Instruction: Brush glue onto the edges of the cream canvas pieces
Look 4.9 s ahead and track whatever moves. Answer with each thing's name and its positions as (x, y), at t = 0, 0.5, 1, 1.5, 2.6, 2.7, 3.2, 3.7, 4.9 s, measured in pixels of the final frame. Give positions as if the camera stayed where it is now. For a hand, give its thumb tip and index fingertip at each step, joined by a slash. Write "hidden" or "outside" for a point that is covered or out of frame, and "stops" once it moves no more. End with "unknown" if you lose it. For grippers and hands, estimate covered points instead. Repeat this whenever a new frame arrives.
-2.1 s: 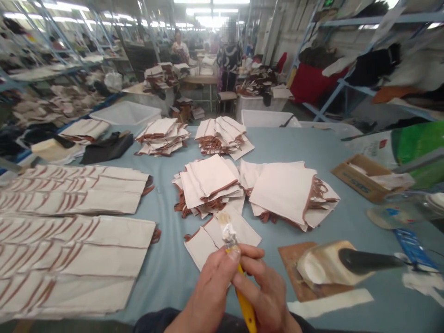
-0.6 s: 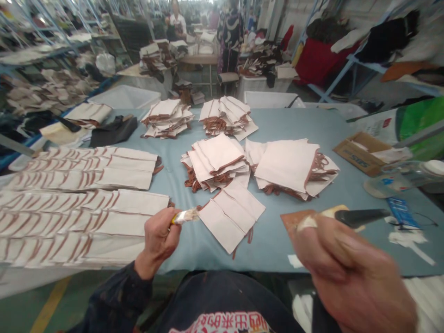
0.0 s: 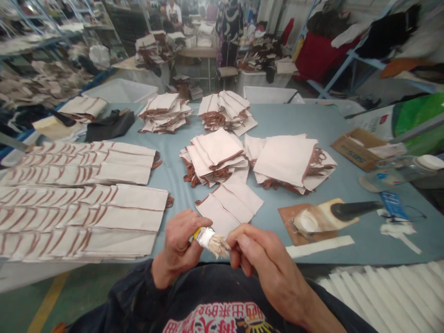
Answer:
yellow-handled glue brush: (198, 234) (201, 236) (192, 230) (207, 256) (198, 248) (203, 249) (205, 272) (195, 265) (185, 254)
left hand: (202, 229)/(212, 231) (204, 233)/(215, 234) (194, 226)/(199, 236) (218, 262)/(206, 273) (199, 253)/(193, 259) (206, 257)/(199, 262) (202, 290)/(205, 300) (196, 284)/(196, 291) (195, 264)/(183, 270)
right hand: (236, 233)/(227, 258) (221, 244)/(236, 268) (286, 259)/(290, 303) (234, 250)/(226, 260) (376, 305)/outside (289, 273)/(290, 306) (233, 266)/(228, 271) (283, 238)/(289, 265) unknown

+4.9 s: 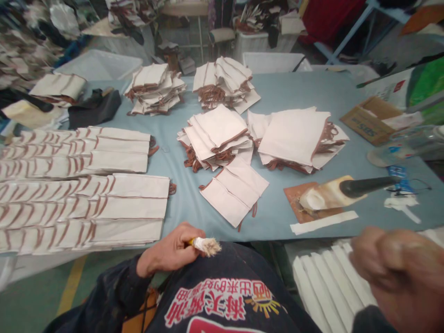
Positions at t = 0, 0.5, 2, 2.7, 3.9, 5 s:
yellow-handled glue brush: (194, 242) (203, 231) (214, 229) (218, 210) (266, 212) (352, 222)
left hand: (205, 252)/(193, 258) (218, 236)/(211, 249) (219, 234)/(231, 232) (222, 211)/(234, 213) (251, 208)/(256, 214) (210, 204)/(209, 219)

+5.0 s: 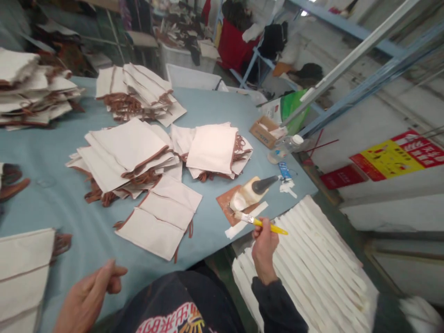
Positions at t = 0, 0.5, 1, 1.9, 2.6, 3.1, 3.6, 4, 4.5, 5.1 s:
yellow-handled glue brush: (259, 223) (252, 209) (251, 206) (249, 214) (256, 221) (249, 218) (237, 220) (226, 222) (223, 200) (184, 207)
cream canvas piece with brown lining: (161, 218) (161, 218) (161, 218) (161, 218) (161, 218) (161, 218) (161, 218) (169, 220) (174, 225) (159, 257)
left hand: (117, 261)/(124, 276) (145, 269)/(148, 278) (146, 265)/(144, 288) (153, 259)/(145, 279) (149, 269)/(149, 282) (146, 268)/(140, 296) (125, 239)/(121, 233) (152, 200)/(150, 196) (164, 203)/(163, 205) (158, 276)/(164, 267)
right hand: (261, 215)/(257, 220) (251, 203)/(250, 207) (250, 203)/(247, 204) (246, 215)/(245, 212) (257, 219)/(256, 219) (252, 217)/(252, 218) unknown

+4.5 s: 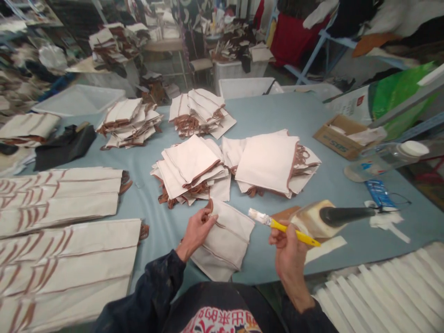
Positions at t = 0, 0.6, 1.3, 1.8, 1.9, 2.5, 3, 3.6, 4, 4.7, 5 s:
yellow-handled glue brush: (280, 227) (237, 229) (265, 303) outside (216, 316) (226, 320) outside (227, 323) (213, 294) (202, 298) (187, 314)
cream canvas piece with brown lining: (223, 240) (208, 276) (196, 277) (176, 269) (173, 269) (176, 258) (182, 256) (181, 256) (177, 260) (161, 326) (158, 332)
left hand: (215, 215)/(214, 215) (211, 299)/(216, 291) (187, 315)/(209, 309) (164, 307)/(182, 313) (165, 304)/(184, 305) (169, 288)/(193, 276) (175, 287)/(192, 289) (175, 292)/(192, 293) (173, 293)/(189, 297) (160, 301)/(171, 301) (160, 306)/(164, 308)
right hand: (287, 225)/(278, 224) (235, 231)/(228, 226) (270, 279)/(253, 294) (219, 312)/(211, 325) (221, 306)/(211, 315) (224, 315)/(217, 316) (215, 323)/(209, 327) (222, 310)/(210, 316) (212, 290)/(204, 300) (201, 301)/(194, 296) (182, 320)/(180, 306)

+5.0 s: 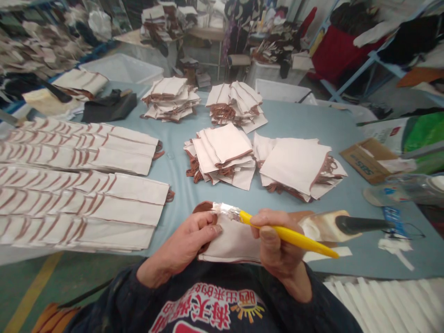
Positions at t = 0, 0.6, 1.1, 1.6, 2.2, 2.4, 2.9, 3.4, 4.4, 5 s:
yellow-handled glue brush: (264, 227) (270, 219) (265, 226) (262, 206) (327, 227) (319, 256) (306, 235) (307, 228) (287, 239) (293, 236)
cream canvas piece with brown lining: (229, 240) (230, 243) (231, 242) (233, 233) (243, 245) (241, 252) (251, 264) (252, 262) (237, 238) (242, 253)
left hand: (226, 227)/(218, 236) (221, 227)/(210, 232) (223, 226)/(214, 232) (228, 222)/(230, 231) (234, 252)/(240, 266) (232, 255)/(239, 266) (233, 257)/(239, 267) (234, 253)/(238, 263) (240, 235)/(240, 233) (241, 238)/(238, 240)
right hand: (264, 227)/(253, 224) (264, 217)/(254, 215) (259, 224)/(249, 223) (260, 208)/(251, 203) (326, 223)/(307, 219) (323, 248)/(303, 259) (303, 227)/(287, 235) (299, 220)/(283, 228) (281, 236)/(270, 237) (295, 245)/(277, 239)

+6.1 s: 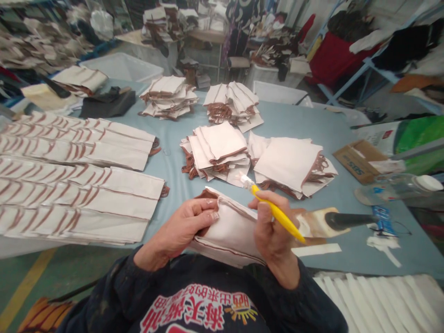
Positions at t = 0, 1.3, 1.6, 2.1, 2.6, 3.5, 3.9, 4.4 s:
yellow-handled glue brush: (267, 203) (273, 270) (282, 256) (270, 262) (289, 215) (285, 195) (275, 194) hidden
cream canvas piece with brown lining: (225, 229) (223, 225) (218, 211) (221, 219) (240, 250) (231, 235) stops
left hand: (226, 216)/(223, 221) (215, 239)/(213, 256) (214, 234)/(217, 249) (214, 232)/(216, 248) (229, 217)/(219, 227) (227, 210)/(213, 219) (229, 214)/(218, 224) (224, 210)/(210, 219)
right hand: (261, 205)/(254, 198) (265, 255)/(257, 256) (274, 252)/(265, 253) (264, 247)/(255, 252) (290, 203)/(277, 215) (294, 181)/(281, 195) (257, 194)/(252, 203) unknown

